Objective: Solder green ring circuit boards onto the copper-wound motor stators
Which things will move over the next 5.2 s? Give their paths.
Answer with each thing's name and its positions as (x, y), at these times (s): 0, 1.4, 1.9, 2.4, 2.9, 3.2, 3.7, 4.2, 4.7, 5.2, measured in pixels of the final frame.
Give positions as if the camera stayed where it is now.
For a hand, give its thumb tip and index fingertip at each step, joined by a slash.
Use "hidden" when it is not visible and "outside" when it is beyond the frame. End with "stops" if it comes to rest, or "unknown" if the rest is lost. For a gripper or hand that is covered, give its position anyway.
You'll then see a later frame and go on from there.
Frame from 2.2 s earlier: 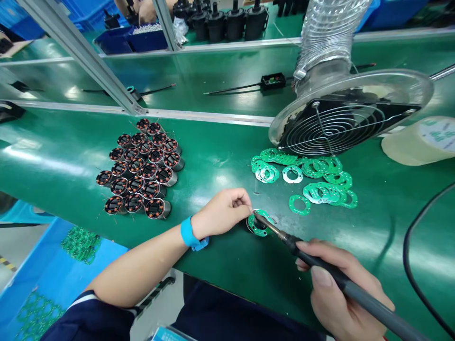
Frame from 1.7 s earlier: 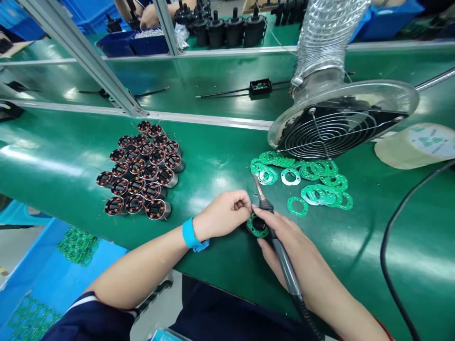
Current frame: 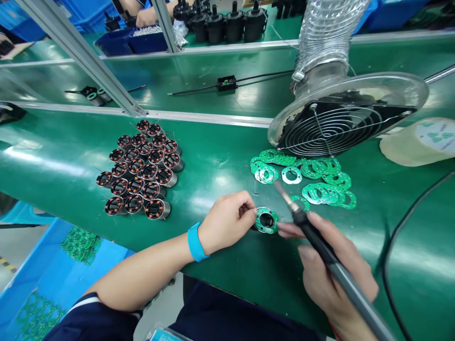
soldering iron: (331, 260) (292, 261) (340, 284) (306, 252) (296, 249) (307, 255) (327, 256) (318, 272) (344, 259) (307, 267)
motor stator with green ring board: (265, 222) (265, 226) (267, 224) (268, 224) (267, 226) (268, 225) (268, 225) (264, 237) (266, 225) (270, 243)
left hand: (250, 210)/(252, 216) (259, 216)/(258, 219) (254, 213)/(254, 217) (254, 215)/(255, 218) (267, 225)/(276, 221) (276, 226)/(281, 219) (268, 227)/(271, 207) (273, 239)/(281, 230) (247, 228)/(271, 216) (276, 241)/(273, 233)
right hand: (297, 240)/(302, 213) (274, 235)/(262, 220) (317, 267)/(299, 251) (277, 235)/(275, 207) (267, 235)/(274, 211) (269, 238)/(285, 208) (282, 232)/(299, 206) (295, 240)/(274, 234) (285, 230)/(291, 210) (273, 257)/(281, 219)

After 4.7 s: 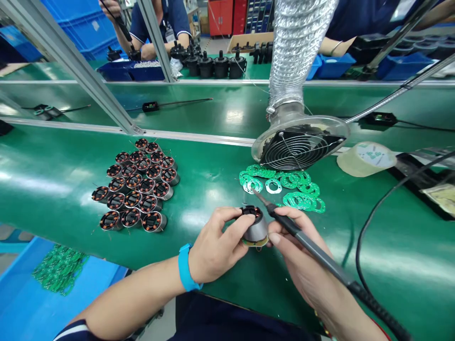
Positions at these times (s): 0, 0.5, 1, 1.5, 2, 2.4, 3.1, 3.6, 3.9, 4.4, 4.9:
soldering iron: (311, 248) (287, 259) (287, 258) (291, 264) (303, 255) (288, 256) (279, 256) (282, 261) (293, 247) (289, 260) (292, 284)
motor stator with green ring board: (254, 227) (258, 243) (256, 247) (248, 232) (253, 231) (257, 241) (247, 243) (249, 230) (247, 238) (252, 259) (256, 268)
left hand: (238, 233)/(257, 219) (262, 240)/(261, 235) (261, 244)/(267, 241) (246, 243)/(256, 216) (257, 242)/(257, 214) (260, 229)/(263, 229) (254, 231)/(265, 233) (247, 236)/(254, 218) (246, 231)/(254, 222) (251, 265)/(267, 256) (259, 268)/(275, 262)
right hand: (269, 230)/(272, 213) (262, 256)/(265, 221) (259, 258)/(271, 231) (274, 242)/(263, 238) (273, 235)/(276, 217) (255, 252)/(268, 222) (251, 251)/(257, 223) (263, 238)/(258, 226) (261, 237)/(264, 218) (261, 255)/(264, 224) (269, 274)/(256, 265)

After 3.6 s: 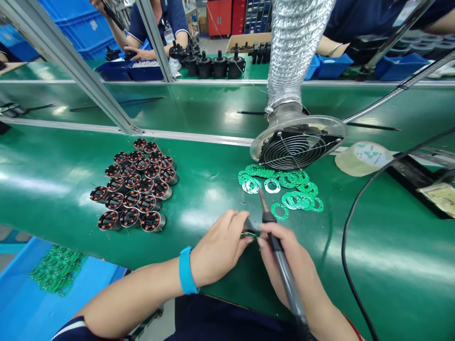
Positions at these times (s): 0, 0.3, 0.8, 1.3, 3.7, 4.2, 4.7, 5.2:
soldering iron: (280, 260) (291, 246) (287, 258) (290, 283) hidden hidden (325, 234) (280, 220)
motor stator with green ring board: (248, 229) (245, 237) (250, 258) (260, 269) (231, 114) (203, 130) stops
copper-wound motor stator: (153, 222) (153, 222) (153, 222) (153, 222) (153, 222) (153, 222) (189, 232) (243, 224)
green ring circuit board: (279, 211) (279, 211) (279, 211) (279, 211) (279, 211) (279, 211) (279, 211) (270, 213)
left hand: (246, 235)/(252, 217) (245, 231)/(253, 221) (250, 264)/(266, 256) (258, 267)/(273, 261) (231, 122)/(226, 118) (177, 148)/(181, 145) (194, 238)/(197, 231) (239, 235)/(246, 218)
right hand: (261, 237)/(256, 226) (259, 236)/(262, 217) (259, 254)/(262, 223) (268, 273)/(254, 264) unknown

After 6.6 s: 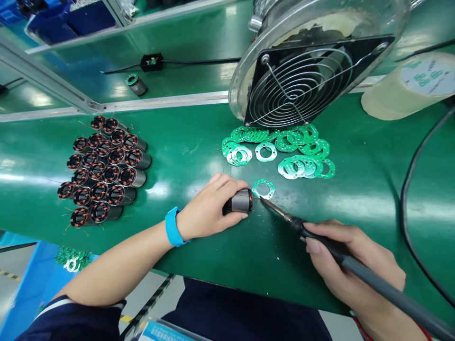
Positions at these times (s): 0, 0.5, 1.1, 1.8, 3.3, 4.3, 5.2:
soldering iron: (343, 259) (342, 260) (359, 262) (309, 237) (262, 220) (323, 259) (271, 230)
copper-wound motor stator: (239, 201) (239, 201) (239, 202) (236, 200) (239, 209) (240, 210) (245, 207)
green ring circuit board: (263, 189) (263, 189) (263, 189) (263, 189) (242, 206) (243, 208) (247, 204)
left hand: (246, 211)/(250, 190) (245, 211)/(249, 191) (245, 211)/(250, 192) (248, 213)/(245, 191) (228, 209)/(231, 205) (232, 195)/(229, 199) (229, 208)/(231, 201)
right hand: (306, 234)/(302, 229) (306, 235)/(303, 229) (317, 235)/(316, 225) (277, 216)/(278, 200) (245, 205)/(232, 187) (298, 242)/(281, 223) (246, 212)/(239, 190)

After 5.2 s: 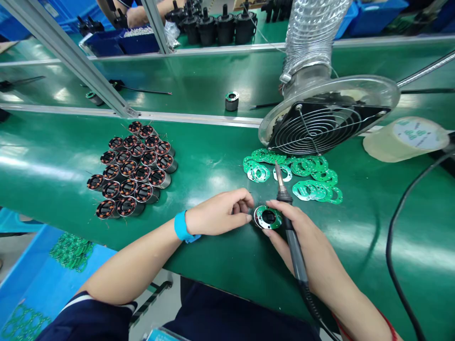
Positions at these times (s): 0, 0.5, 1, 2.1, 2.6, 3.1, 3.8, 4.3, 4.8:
soldering iron: (292, 242) (293, 255) (340, 268) (300, 252) (340, 271) (342, 276) (305, 244) (302, 245) (320, 262)
green ring circuit board: (268, 217) (267, 218) (267, 216) (270, 222) (270, 220) (271, 220) (272, 220) (271, 223) (269, 226)
left hand: (252, 218)/(255, 212) (260, 212)/(257, 212) (250, 208)/(251, 212) (263, 214)/(260, 216) (251, 211)/(252, 215) (251, 210)/(251, 217) (254, 210)/(254, 219) (273, 228)/(273, 215) (270, 228)/(276, 213)
right hand: (268, 223)/(264, 203) (269, 226)/(260, 211) (318, 253)/(301, 237) (267, 228)/(268, 207) (312, 255)/(299, 238) (315, 261)/(301, 248) (273, 231)/(282, 199) (268, 229)/(281, 205) (293, 230)/(285, 226)

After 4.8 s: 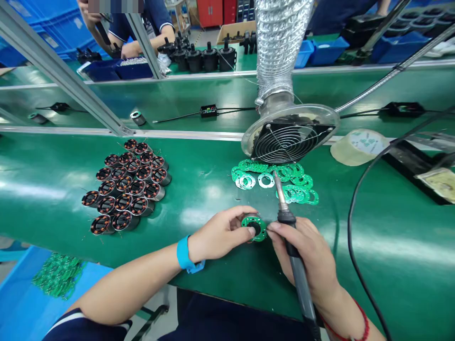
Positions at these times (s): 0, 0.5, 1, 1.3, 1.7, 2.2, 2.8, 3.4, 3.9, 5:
soldering iron: (294, 254) (306, 242) (302, 250) (291, 256) (308, 243) (286, 251) (301, 251) (311, 246) (303, 245) (387, 198)
copper-wound motor stator: (252, 228) (252, 218) (253, 241) (249, 228) (252, 223) (254, 235) (252, 225) (258, 229) (253, 237) (223, 125)
green ring circuit board: (254, 228) (256, 227) (255, 242) (252, 236) (255, 233) (254, 232) (257, 233) (261, 237) (257, 241) (224, 123)
left hand: (255, 230)/(261, 216) (253, 230)/(255, 204) (257, 241)/(266, 225) (250, 235)/(259, 216) (248, 228)/(258, 209) (267, 235)/(261, 222) (251, 238)/(255, 212) (250, 237)/(258, 213) (259, 250)/(260, 230) (227, 119)/(222, 122)
right hand: (273, 229)/(264, 226) (266, 228)/(269, 211) (272, 232)/(270, 216) (272, 232)/(262, 227) (273, 224)/(274, 208) (256, 243)/(268, 215) (278, 231)/(272, 221) (276, 225)/(276, 211) (268, 236)/(275, 209) (359, 184)/(354, 169)

